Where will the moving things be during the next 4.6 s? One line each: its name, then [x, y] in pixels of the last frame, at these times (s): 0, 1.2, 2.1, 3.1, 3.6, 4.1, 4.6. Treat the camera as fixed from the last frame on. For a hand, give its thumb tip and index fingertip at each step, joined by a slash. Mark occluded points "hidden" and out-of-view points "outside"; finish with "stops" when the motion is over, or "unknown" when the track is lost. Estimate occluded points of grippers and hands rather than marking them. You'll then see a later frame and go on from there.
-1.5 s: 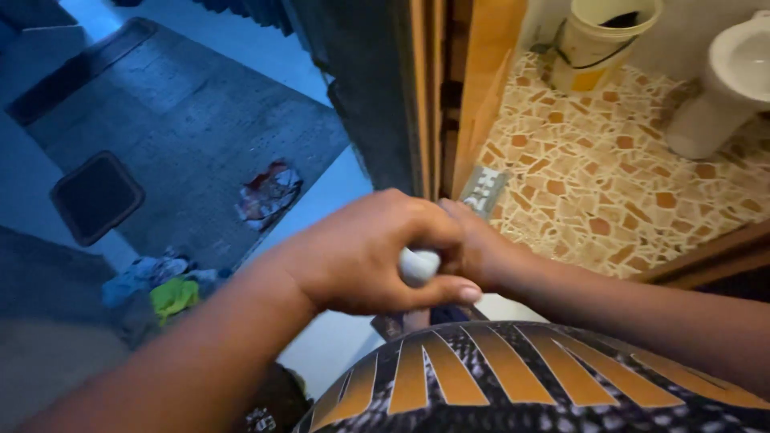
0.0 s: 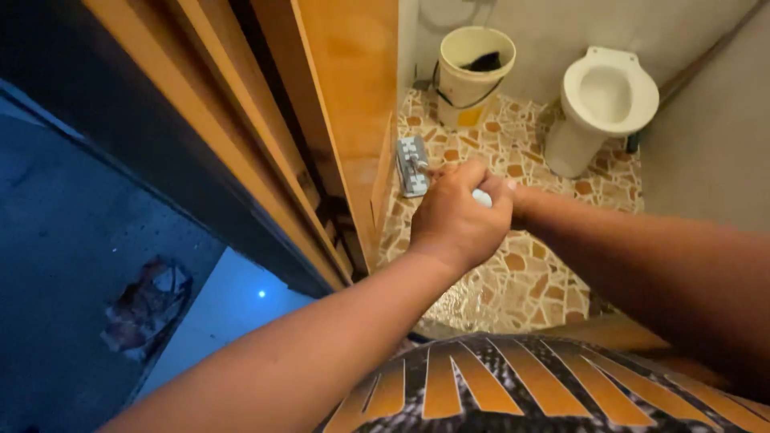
flat mop with grey-blue head: [417, 168] [475, 57] outside [503, 9] [494, 3] outside [494, 18]
left hand: [511, 186]/[491, 188] [569, 56]/[525, 56] outside outside outside/[593, 8] [579, 20]/[561, 33] [543, 71]/[531, 71]
right hand: [462, 218]/[445, 192] [483, 94]/[466, 89] outside/[513, 17] [542, 73]/[527, 74] [540, 46]/[514, 56] [515, 68]/[505, 56] [513, 95]/[491, 62]

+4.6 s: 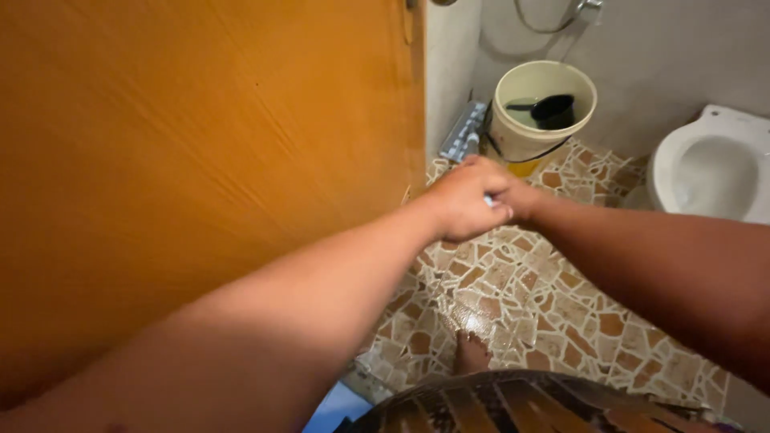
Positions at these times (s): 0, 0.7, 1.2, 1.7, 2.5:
flat mop with grey-blue head: [466, 136] [425, 221] [464, 229] [571, 198] [577, 213]
left hand: [509, 218]/[499, 210] [458, 297]/[441, 297] [466, 323]/[453, 313] [603, 276]/[589, 268] [597, 360]/[595, 343]
right hand: [482, 219]/[463, 176] [413, 286]/[402, 265] [438, 291]/[432, 258] [553, 260]/[550, 240] [537, 290]/[541, 288]

